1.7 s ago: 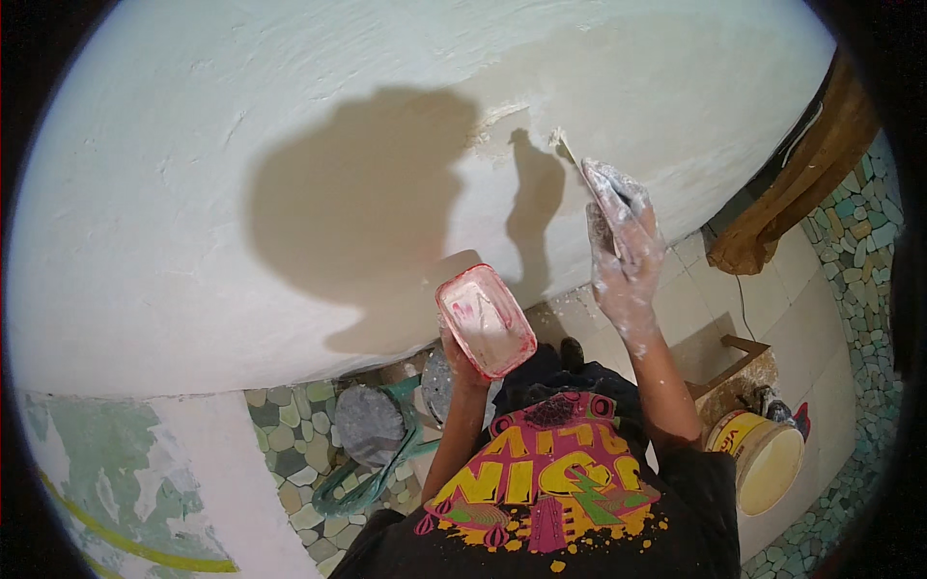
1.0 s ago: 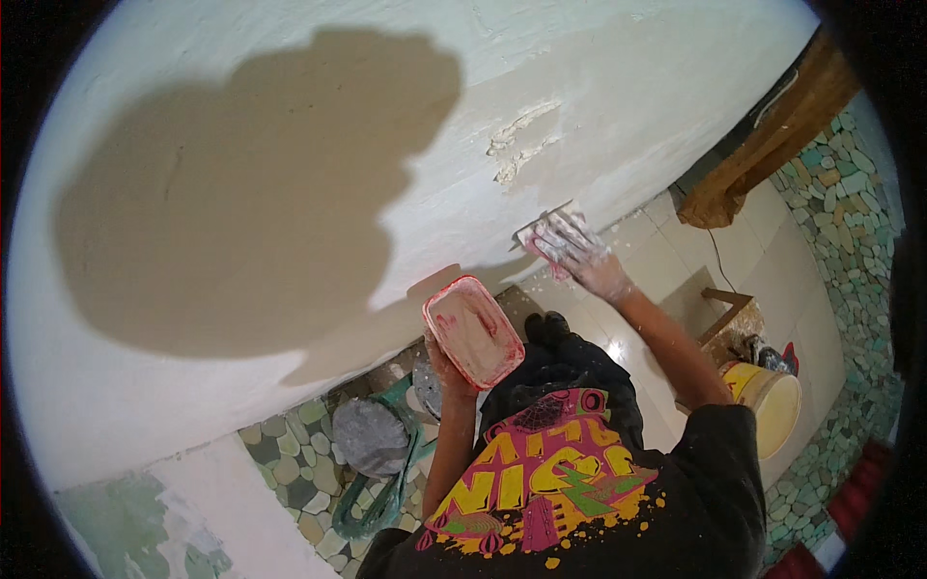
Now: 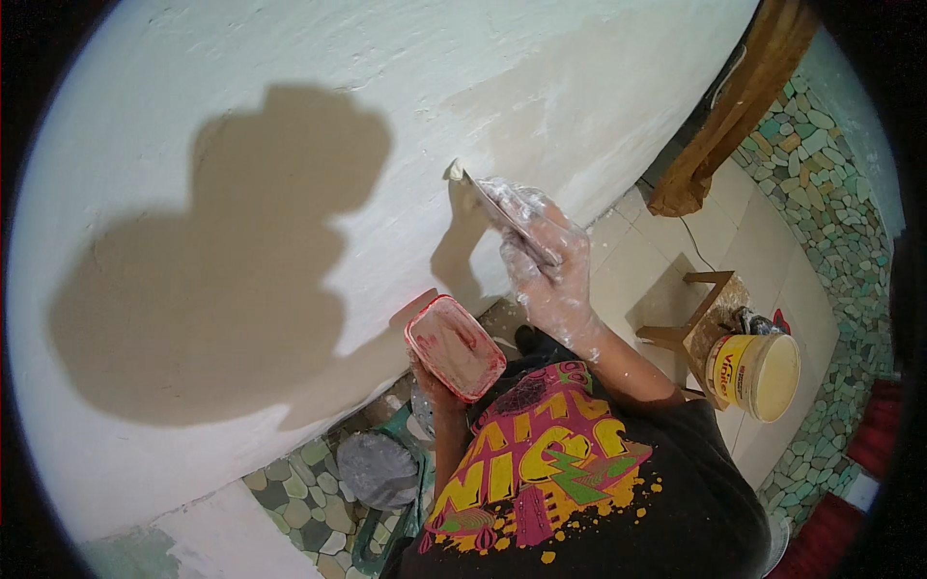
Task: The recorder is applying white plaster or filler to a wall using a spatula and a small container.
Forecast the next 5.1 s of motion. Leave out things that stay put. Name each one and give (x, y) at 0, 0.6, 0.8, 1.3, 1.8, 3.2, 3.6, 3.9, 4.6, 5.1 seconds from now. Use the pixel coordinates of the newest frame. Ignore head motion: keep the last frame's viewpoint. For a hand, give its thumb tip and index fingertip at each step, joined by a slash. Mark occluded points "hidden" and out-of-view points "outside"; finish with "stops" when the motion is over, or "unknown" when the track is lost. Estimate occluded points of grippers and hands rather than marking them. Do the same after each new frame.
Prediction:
plaster-covered flat spatula: (500, 207) (543, 128) (535, 151) (541, 157) (551, 139) (510, 183) (537, 124) (518, 142) (540, 65) (525, 115)
right hand: (516, 240)/(500, 197) (553, 175)/(551, 102) (549, 197)/(534, 127) (540, 190)/(517, 154) (552, 184)/(523, 153) (537, 210)/(502, 177) (560, 151)/(538, 95) (543, 187)/(510, 137) (561, 131)/(518, 76) (547, 176)/(503, 125)

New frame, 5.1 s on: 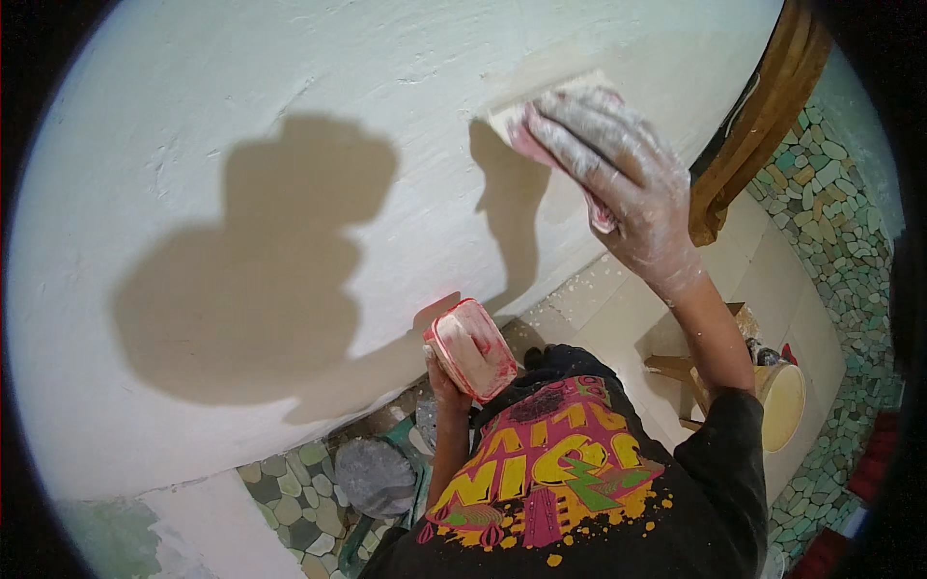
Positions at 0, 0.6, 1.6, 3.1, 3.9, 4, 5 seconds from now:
plaster-covered flat spatula: (552, 124) (513, 168) (568, 134) (480, 162) (533, 244) (532, 249) (522, 149)
left hand: (422, 349)/(450, 323) (425, 349)/(455, 323) (413, 367)/(435, 340) (419, 363)/(442, 334) (423, 356)/(449, 332) (421, 358)/(447, 333) (418, 362)/(444, 333)
right hand: (568, 181)/(533, 130) (535, 226)/(491, 183) (579, 181)/(561, 118) (503, 214)/(480, 137) (535, 278)/(509, 246) (544, 279)/(520, 249) (558, 205)/(519, 154)

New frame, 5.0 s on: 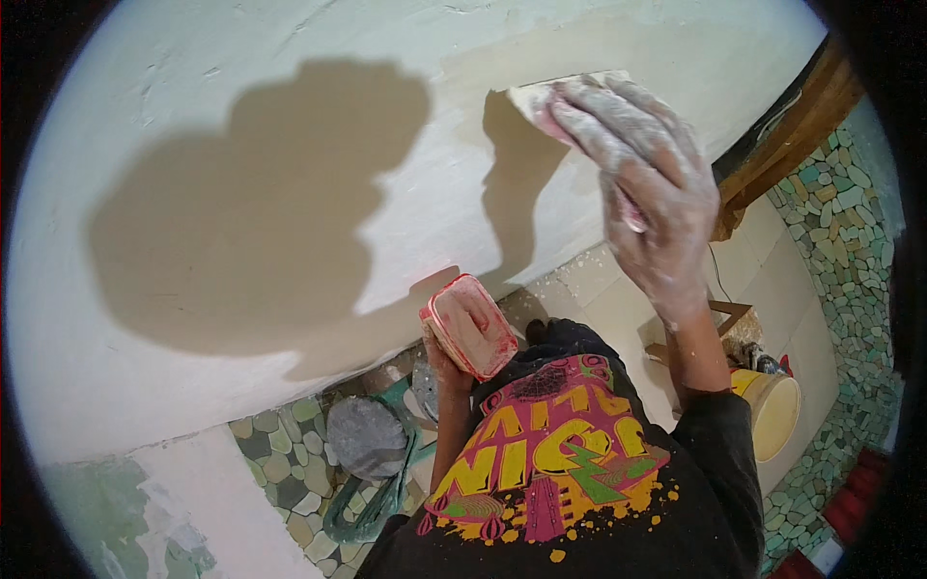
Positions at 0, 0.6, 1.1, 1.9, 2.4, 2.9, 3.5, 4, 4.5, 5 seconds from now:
red plastic plaster container: (469, 327) (474, 319) (471, 323) (473, 323) (468, 334) (473, 328) (482, 335) (478, 338) (483, 335) (489, 327)
plaster-covered flat spatula: (565, 111) (568, 191) (529, 199) (562, 237) (596, 159) (556, 193) (583, 212) (519, 204) (605, 129) (664, 161)
right hand: (596, 176)/(563, 116) (575, 230)/(561, 197) (545, 231)/(538, 180) (566, 253)/(561, 221) (591, 194)/(594, 155) (563, 237)/(550, 195) (589, 243)/(583, 212) (540, 236)/(528, 209) (592, 182)/(585, 140) (657, 184)/(662, 153)

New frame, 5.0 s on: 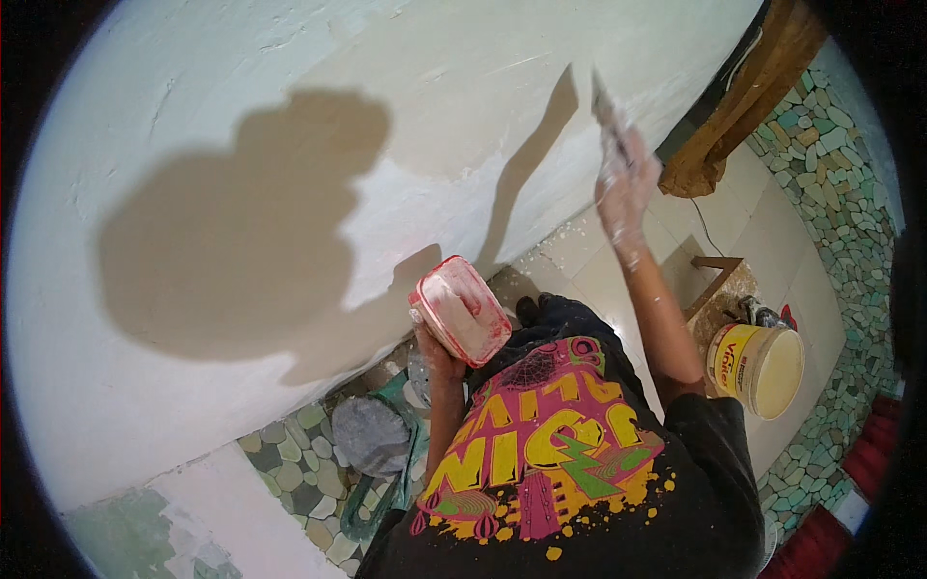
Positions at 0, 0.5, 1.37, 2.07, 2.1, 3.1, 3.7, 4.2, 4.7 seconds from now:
red plastic plaster container: (461, 311) (466, 313) (478, 320) (473, 315) (473, 317) (462, 345) (468, 331) (465, 344) (466, 347)
plaster-covered flat spatula: (608, 116) (468, 162) (609, 134) (520, 152) (519, 158) (585, 99) (527, 139) (469, 194) (482, 170)
left hand: (410, 314)/(437, 285) (417, 312)/(441, 285) (428, 320)/(448, 296) (423, 319)/(447, 290) (423, 321)/(446, 292) (415, 351)/(433, 324) (420, 337)/(440, 311) (419, 354)/(435, 326) (418, 354)/(437, 327)
right hand: (605, 141)/(604, 107) (496, 197)/(474, 142) (604, 158)/(599, 128) (528, 179)/(519, 144) (530, 183)/(521, 146) (585, 129)/(586, 97) (541, 173)/(532, 135) (487, 216)/(478, 181) (480, 212)/(462, 185)

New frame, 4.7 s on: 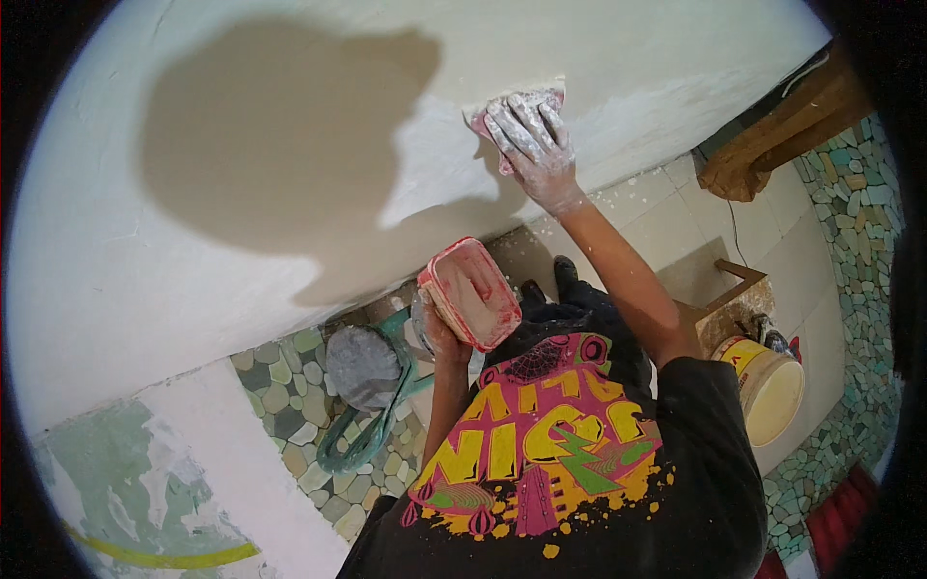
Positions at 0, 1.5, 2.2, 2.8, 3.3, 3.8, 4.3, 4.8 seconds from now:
red plastic plaster container: (471, 294) (466, 290) (453, 291) (442, 286) (447, 285) (445, 289) (437, 286) (438, 287)
plaster-covered flat spatula: (516, 114) (531, 110) (579, 106) (549, 132) (573, 168) (516, 146) (605, 101) (500, 136)
left hand: (420, 292)/(444, 268) (416, 285)/(444, 261) (402, 288)/(427, 264) (393, 288)/(417, 262) (396, 287)/(421, 263) (394, 295)/(414, 270) stops
right hand: (508, 157)/(492, 125) (530, 154)/(506, 125) (577, 129)/(579, 107) (550, 162)/(539, 130) (571, 189)/(562, 162) (518, 163)/(519, 138) (599, 128)/(597, 105) (512, 165)/(512, 126)

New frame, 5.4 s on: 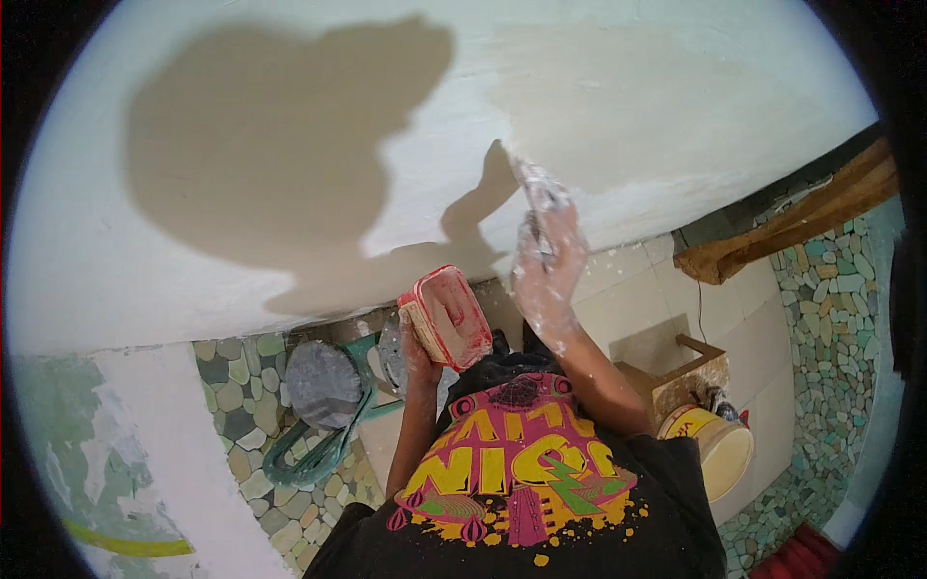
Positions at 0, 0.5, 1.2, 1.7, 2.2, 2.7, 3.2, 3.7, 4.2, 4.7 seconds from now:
red plastic plaster container: (446, 317) (444, 323) (440, 321) (460, 328) (469, 328) (473, 323) (469, 331) (466, 331) stops
plaster-covered flat spatula: (527, 185) (480, 181) (600, 228) (551, 236) (597, 203) (529, 220) (582, 207) (631, 210) (556, 217) (583, 214)
left hand: (400, 314)/(423, 292) (399, 319)/(420, 298) (396, 309)/(419, 294) (416, 315)/(439, 300) (426, 321)/(445, 304) (427, 314)/(448, 297) (426, 322)/(444, 305) stops
right hand: (534, 224)/(531, 175) (513, 228)/(494, 170) (584, 248)/(585, 221) (547, 260)/(546, 235) (585, 224)/(593, 203) (535, 251)/(536, 223) (566, 232)/(563, 205) (625, 224)/(631, 208) (560, 242)/(559, 218) (571, 243)/(570, 215)

